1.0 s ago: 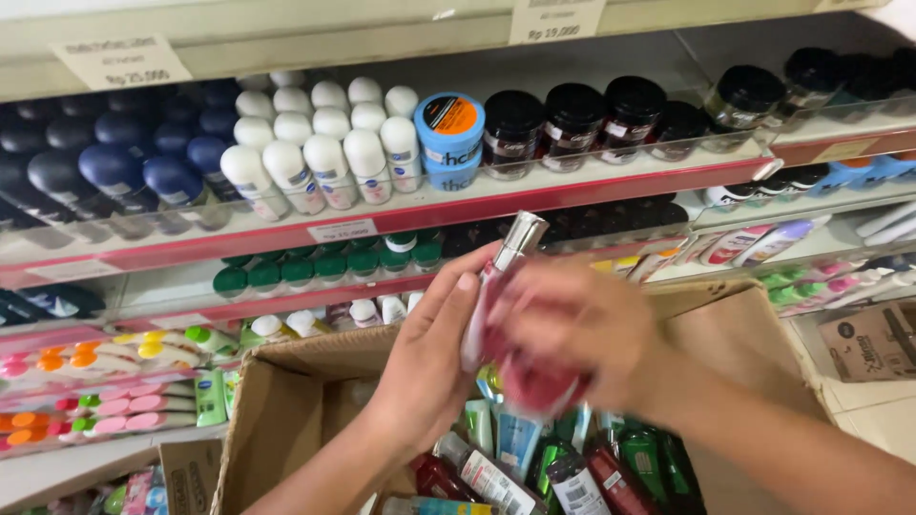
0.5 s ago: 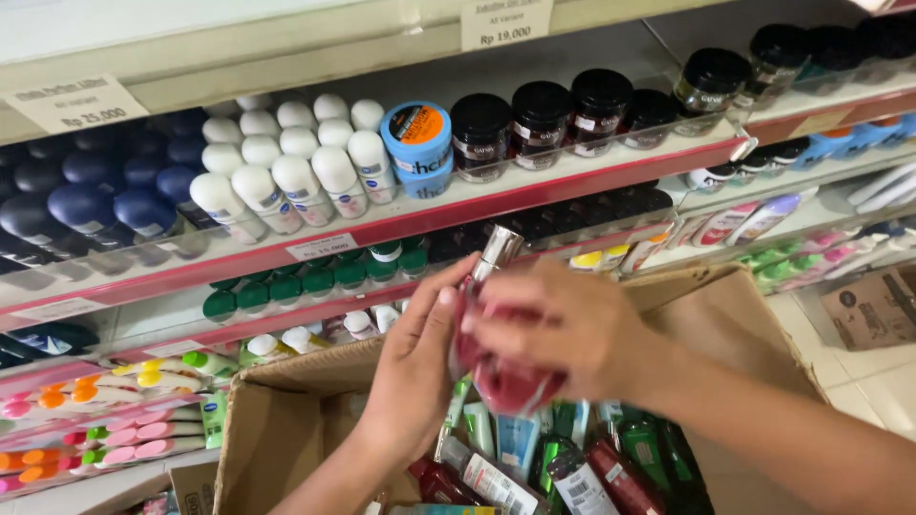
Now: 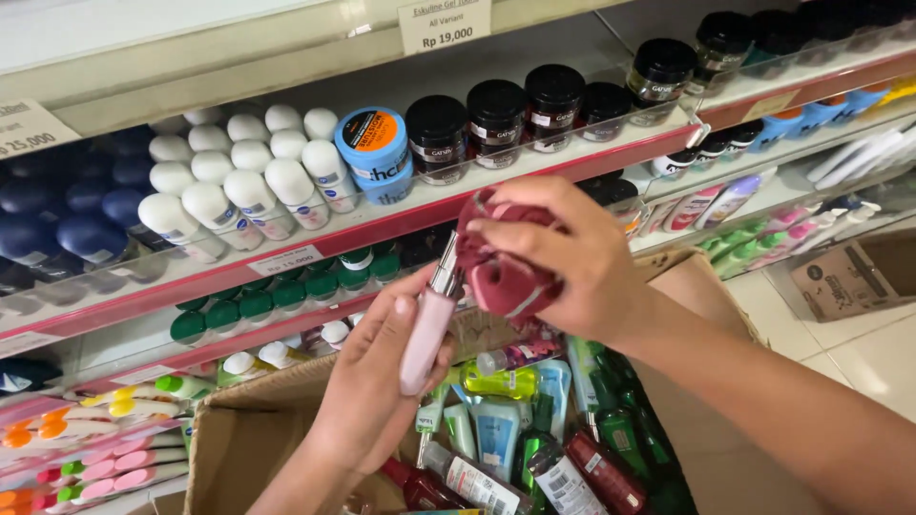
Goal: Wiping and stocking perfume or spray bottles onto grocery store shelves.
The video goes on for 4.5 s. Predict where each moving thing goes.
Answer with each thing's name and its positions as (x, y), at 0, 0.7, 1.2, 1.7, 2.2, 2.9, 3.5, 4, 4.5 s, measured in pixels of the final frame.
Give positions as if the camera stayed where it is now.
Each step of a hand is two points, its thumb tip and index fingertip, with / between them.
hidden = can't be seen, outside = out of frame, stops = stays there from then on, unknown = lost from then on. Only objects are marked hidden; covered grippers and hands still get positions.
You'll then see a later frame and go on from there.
pink perfume bottle with silver cap: (434, 315) (433, 315) (430, 314) (434, 316) (436, 324) (434, 331) (444, 347) (429, 323) (434, 332)
dark red wiping cloth: (507, 263) (459, 416) (461, 414) (471, 365) (486, 326) (469, 376) (487, 330) (467, 400) (459, 442)
left hand: (400, 305)/(439, 274) (400, 301)/(444, 291) (397, 302)/(430, 263) (398, 310)/(442, 271) (405, 312)/(440, 286) (409, 311)/(440, 295) (419, 320)/(445, 296) (405, 318)/(438, 280) (401, 323)/(435, 271)
right hand: (480, 280)/(482, 233) (453, 417)/(420, 405) (448, 416)/(424, 402) (453, 378)/(434, 334) (465, 340)/(453, 288) (447, 397)/(430, 351) (460, 355)/(459, 299) (448, 403)/(433, 371) (463, 441)/(415, 426)

